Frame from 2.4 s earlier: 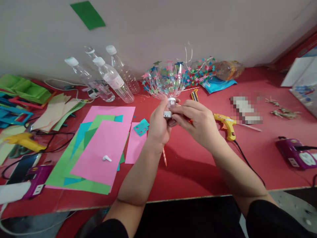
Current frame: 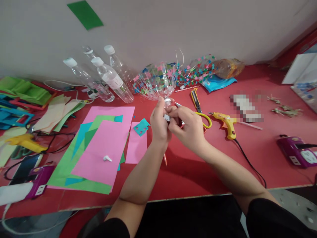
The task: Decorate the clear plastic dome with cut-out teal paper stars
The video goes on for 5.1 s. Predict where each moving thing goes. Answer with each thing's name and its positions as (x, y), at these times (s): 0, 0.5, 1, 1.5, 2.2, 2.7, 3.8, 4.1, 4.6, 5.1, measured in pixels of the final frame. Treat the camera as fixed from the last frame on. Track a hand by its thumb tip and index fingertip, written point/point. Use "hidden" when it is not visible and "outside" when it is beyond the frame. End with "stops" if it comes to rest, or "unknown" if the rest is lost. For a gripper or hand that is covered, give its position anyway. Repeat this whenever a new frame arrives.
clear plastic dome with paper stars and string light: (158, 83) (160, 82) (158, 80) (149, 77) (150, 74) (164, 78) (161, 74) (156, 74) (143, 74) (152, 77)
left hand: (159, 91)/(172, 102) (166, 94)/(169, 101) unknown
right hand: (175, 120)/(172, 124) (174, 111)/(171, 116) (171, 115)/(167, 116) (169, 116)/(163, 115) (171, 116)/(168, 117) (174, 117)/(172, 119) (198, 91)/(199, 101) (182, 108)/(184, 112) (176, 130)/(175, 132) (173, 113)/(177, 112)

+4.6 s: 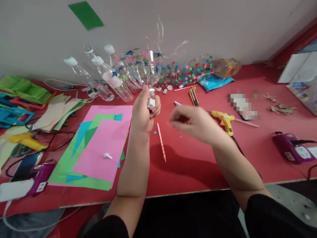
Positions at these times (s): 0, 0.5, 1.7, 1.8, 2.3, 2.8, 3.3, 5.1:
clear plastic dome with paper stars and string light: (142, 71) (151, 74) (155, 75) (156, 77) (158, 81) (149, 88) (160, 103) (167, 121)
left hand: (141, 77)/(159, 91) (161, 87)/(168, 92) (171, 92)/(176, 90) (174, 93)/(177, 90) (179, 99)/(175, 90) (162, 103)/(164, 101) (170, 114)/(170, 115) (171, 128)/(166, 124)
right hand: (174, 126)/(173, 127) (171, 110)/(175, 108) (179, 102)/(178, 100) (179, 102)/(180, 102) (180, 103)/(180, 103) (176, 108)/(177, 108) (175, 120)/(176, 119) (193, 122)/(193, 122)

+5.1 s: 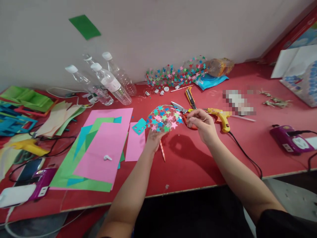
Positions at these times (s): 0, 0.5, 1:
left hand: (168, 127)/(164, 123) (172, 127)/(172, 124) (167, 126)/(168, 125)
right hand: (189, 118)/(189, 118) (172, 130)/(174, 127) (189, 118)/(185, 115)

